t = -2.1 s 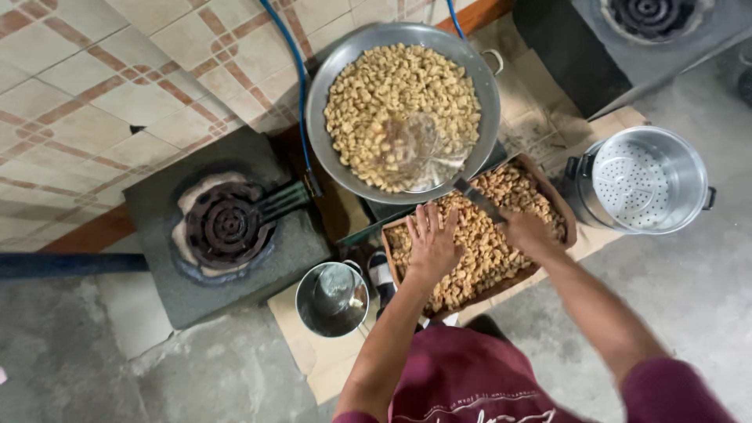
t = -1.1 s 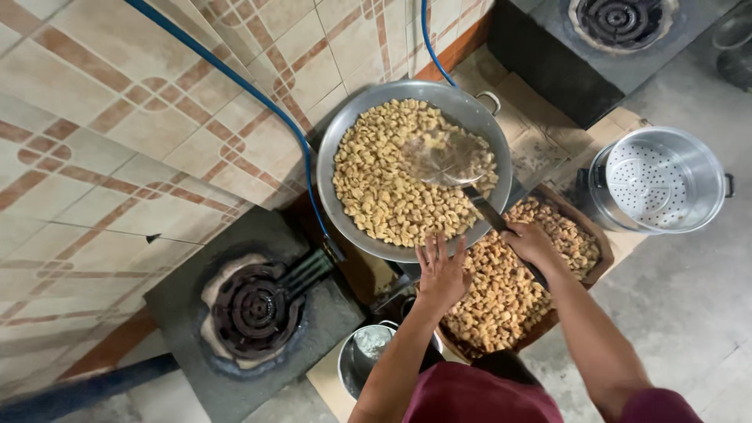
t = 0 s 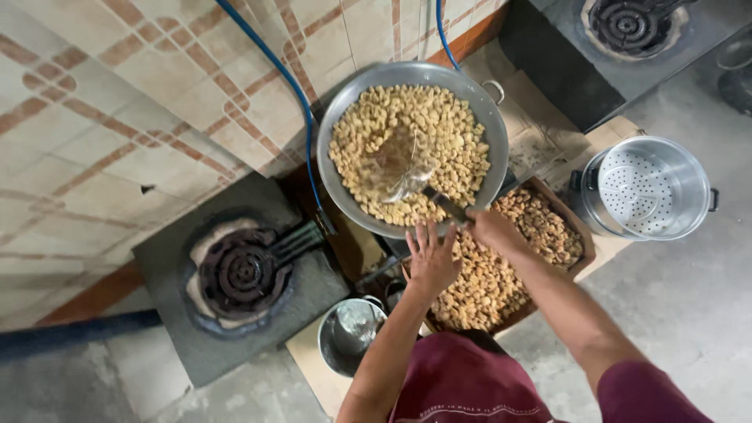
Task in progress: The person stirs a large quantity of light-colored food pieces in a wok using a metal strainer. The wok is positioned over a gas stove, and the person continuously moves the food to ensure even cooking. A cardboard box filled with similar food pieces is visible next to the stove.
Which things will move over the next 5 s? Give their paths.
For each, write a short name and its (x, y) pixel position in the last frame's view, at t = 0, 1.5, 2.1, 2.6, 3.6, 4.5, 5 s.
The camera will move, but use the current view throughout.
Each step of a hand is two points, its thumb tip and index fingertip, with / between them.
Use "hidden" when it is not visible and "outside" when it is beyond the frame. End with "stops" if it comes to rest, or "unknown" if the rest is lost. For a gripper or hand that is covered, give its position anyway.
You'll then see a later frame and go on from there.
metal wire strainer with black handle: (418, 184) (466, 163) (428, 168) (430, 195) (464, 204) (467, 171) (431, 165)
left hand: (460, 262)/(451, 223) (487, 267)/(477, 228) (449, 253)/(443, 212) (459, 260)/(449, 220) (505, 285)/(488, 243) (471, 256)/(466, 217) (455, 247)/(448, 207)
right hand: (478, 230)/(470, 223) (499, 218)/(502, 210) (465, 220)/(467, 220) (487, 240)/(485, 227) (540, 252)/(531, 237) (493, 225)/(498, 220) (470, 221)/(468, 217)

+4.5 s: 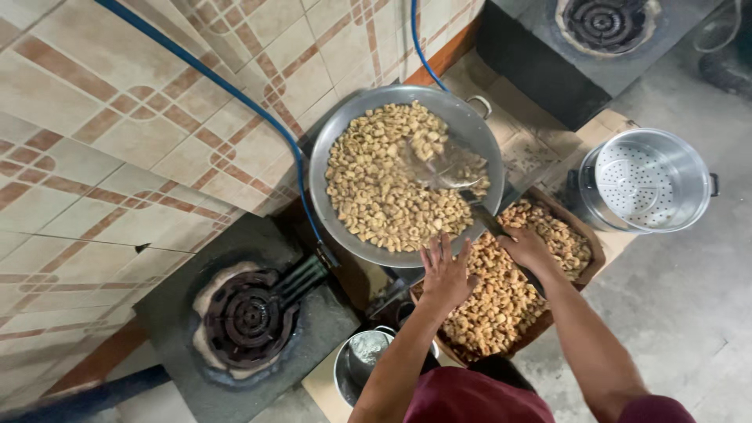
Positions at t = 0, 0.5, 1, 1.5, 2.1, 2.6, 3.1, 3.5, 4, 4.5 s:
metal wire strainer with black handle: (461, 188) (424, 187) (411, 215) (424, 217) (479, 205) (470, 194) (444, 173) (405, 196) (414, 209) (457, 219)
left hand: (475, 278)/(465, 238) (457, 270)/(445, 230) (465, 282)/(447, 241) (501, 297)/(480, 256) (518, 305)/(495, 262) (511, 301)/(493, 258) (467, 277)/(454, 237) (453, 282)/(442, 241) (461, 285)/(445, 245) (490, 295)/(468, 256)
right hand: (493, 241)/(497, 233) (469, 240)/(467, 235) (469, 252)/(464, 244) (503, 252)/(491, 237) (536, 249)/(536, 235) (513, 244)/(514, 239) (476, 222)/(480, 214) (451, 233)/(448, 243) (491, 260)/(485, 250) (523, 250)/(514, 236)

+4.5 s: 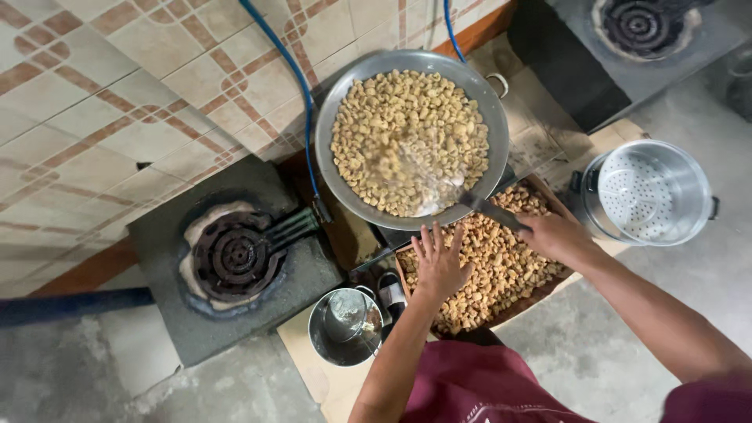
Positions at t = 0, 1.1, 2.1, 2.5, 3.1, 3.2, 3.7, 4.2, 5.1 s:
metal wire strainer with black handle: (455, 192) (466, 175) (441, 193) (456, 196) (472, 191) (480, 187) (465, 159) (423, 167) (446, 192)
left hand: (472, 265)/(458, 226) (470, 257)/(463, 213) (463, 258)/(451, 217) (485, 267)/(470, 224) (509, 275)/(495, 233) (506, 277)/(493, 233) (471, 256)/(465, 212) (440, 249)/(433, 210) (469, 262)/(450, 223)
right hand: (512, 230)/(507, 216) (494, 229)/(499, 221) (493, 245)/(493, 232) (513, 237)/(511, 222) (531, 247)/(531, 237) (527, 243)/(529, 232) (492, 213)/(500, 204) (449, 214)/(451, 209) (498, 234)/(500, 225)

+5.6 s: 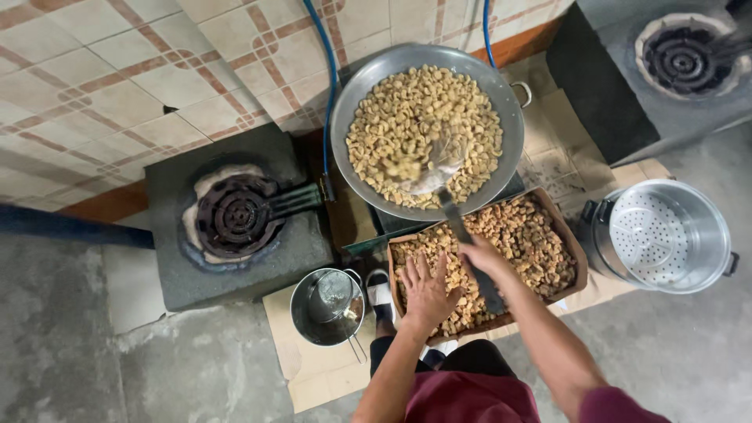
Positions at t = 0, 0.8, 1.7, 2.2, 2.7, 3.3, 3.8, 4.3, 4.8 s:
metal wire strainer with black handle: (441, 188) (484, 182) (456, 172) (507, 121) (470, 138) (458, 151) (481, 120) (448, 97) (476, 141)
left hand: (462, 290)/(442, 251) (460, 288)/(446, 245) (466, 250)/(449, 211) (477, 242)/(451, 206) (493, 218)/(466, 183) (486, 223)/(459, 188) (475, 215)/(447, 180) (468, 225)/(438, 192) (475, 226)/(448, 191)
right hand: (457, 249)/(458, 255) (470, 234)/(480, 231) (480, 238)/(480, 242) (544, 175)/(550, 171) (508, 175)/(512, 174) (508, 200)/(507, 201) (530, 153)/(536, 157) (504, 113)/(501, 113) (563, 193)/(566, 188)

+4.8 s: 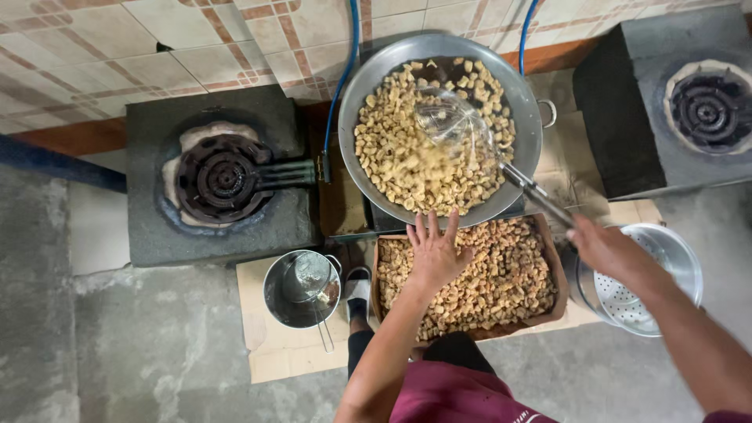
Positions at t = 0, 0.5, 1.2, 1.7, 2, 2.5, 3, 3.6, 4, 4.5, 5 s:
metal wire strainer with black handle: (493, 159) (464, 168) (478, 200) (452, 168) (434, 183) (487, 192) (447, 217) (407, 170) (405, 185) (445, 213) (369, 199)
left hand: (475, 250)/(455, 206) (472, 259)/(455, 216) (439, 262)/(437, 222) (420, 260)/(420, 215) (414, 262)/(410, 218) (419, 278)/(416, 233) (405, 278)/(409, 235) (331, 244)/(345, 203) (318, 245)/(331, 203) (332, 256)/(351, 218) (292, 224)/(313, 187)
right hand: (571, 234)/(574, 229) (489, 227)/(492, 233) (438, 238)/(443, 242) (431, 256)/(437, 249) (423, 249)/(426, 250) (464, 265)/(473, 258) (388, 252)/(404, 248) (341, 241)/(367, 235) (365, 234)/(368, 234) (375, 265)/(402, 266) (305, 193)/(326, 201)

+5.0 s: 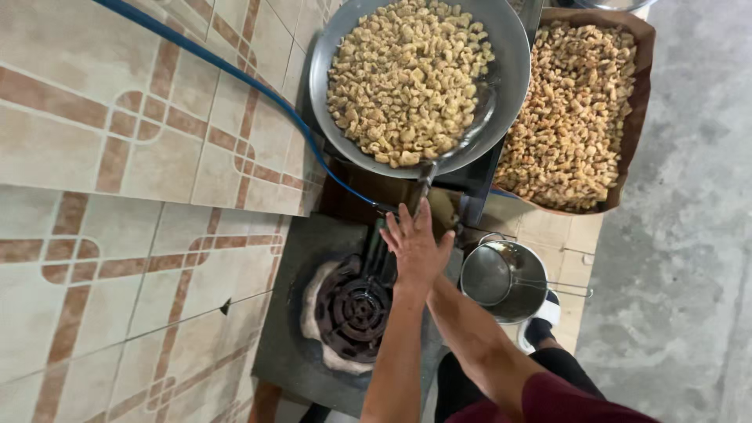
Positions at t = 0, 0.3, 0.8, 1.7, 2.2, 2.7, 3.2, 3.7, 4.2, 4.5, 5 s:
metal wire strainer with black handle: (437, 165) (434, 140) (437, 140) (497, 119) (488, 119) (502, 104) (497, 92) (489, 96) (487, 100) (489, 97) (501, 87)
left hand: (452, 235)/(421, 199) (433, 225)/(403, 196) (454, 232)/(423, 197) (530, 198)/(516, 178) (554, 189)/(535, 162) (583, 170)/(570, 136) (583, 147)/(573, 116) (583, 156)/(570, 126) (578, 162)/(565, 132) (576, 157)/(564, 129) (575, 149)/(556, 114)
right hand: (406, 225)/(419, 210) (410, 223)/(424, 210) (457, 233)/(461, 212) (530, 196)/(530, 195) (556, 184)/(553, 166) (585, 151)/(574, 125) (581, 131)/(566, 113) (571, 134)/(556, 110) (570, 132)/(557, 122) (574, 131)/(570, 121) (582, 127)/(570, 113)

